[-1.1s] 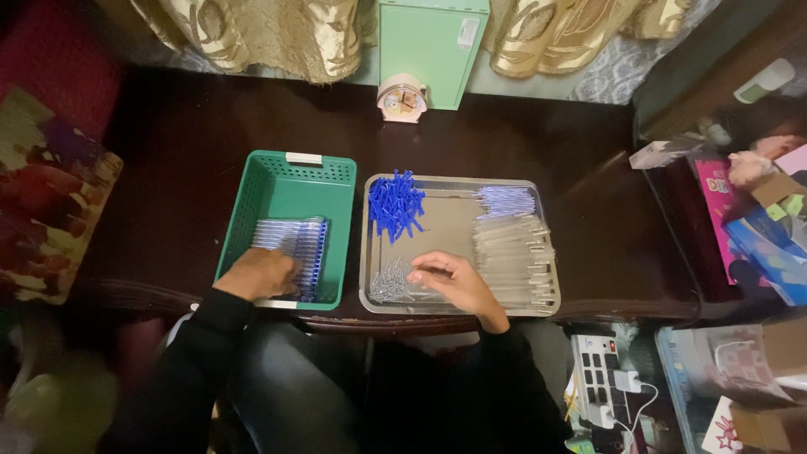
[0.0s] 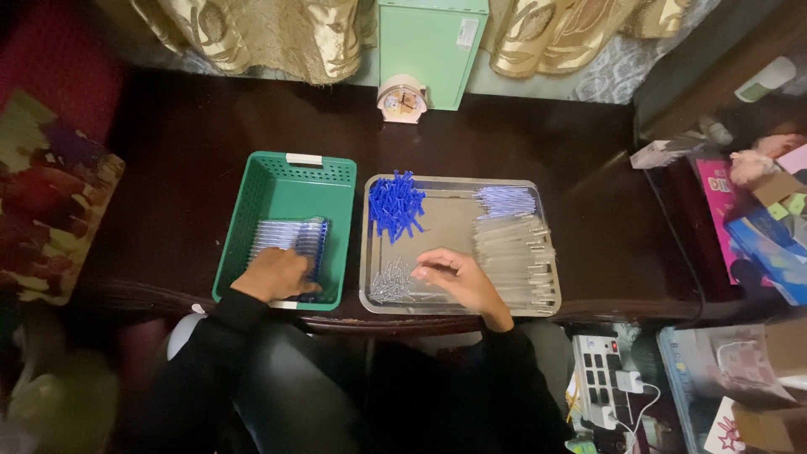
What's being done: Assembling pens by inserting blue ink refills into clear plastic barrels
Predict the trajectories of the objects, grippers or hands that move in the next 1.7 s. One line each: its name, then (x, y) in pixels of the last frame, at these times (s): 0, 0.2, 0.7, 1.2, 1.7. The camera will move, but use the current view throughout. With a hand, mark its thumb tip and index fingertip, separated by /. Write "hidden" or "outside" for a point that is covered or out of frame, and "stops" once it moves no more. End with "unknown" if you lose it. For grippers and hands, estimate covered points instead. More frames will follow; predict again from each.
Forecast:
left hand: (314, 287)/(297, 280) (315, 288)/(296, 280) (340, 247)/(321, 254) (493, 247)/(489, 235) (517, 243)/(516, 227)
right hand: (419, 272)/(415, 261) (420, 273)/(416, 261) (461, 247)/(460, 235) (519, 259)/(521, 244) (525, 257)/(527, 239)

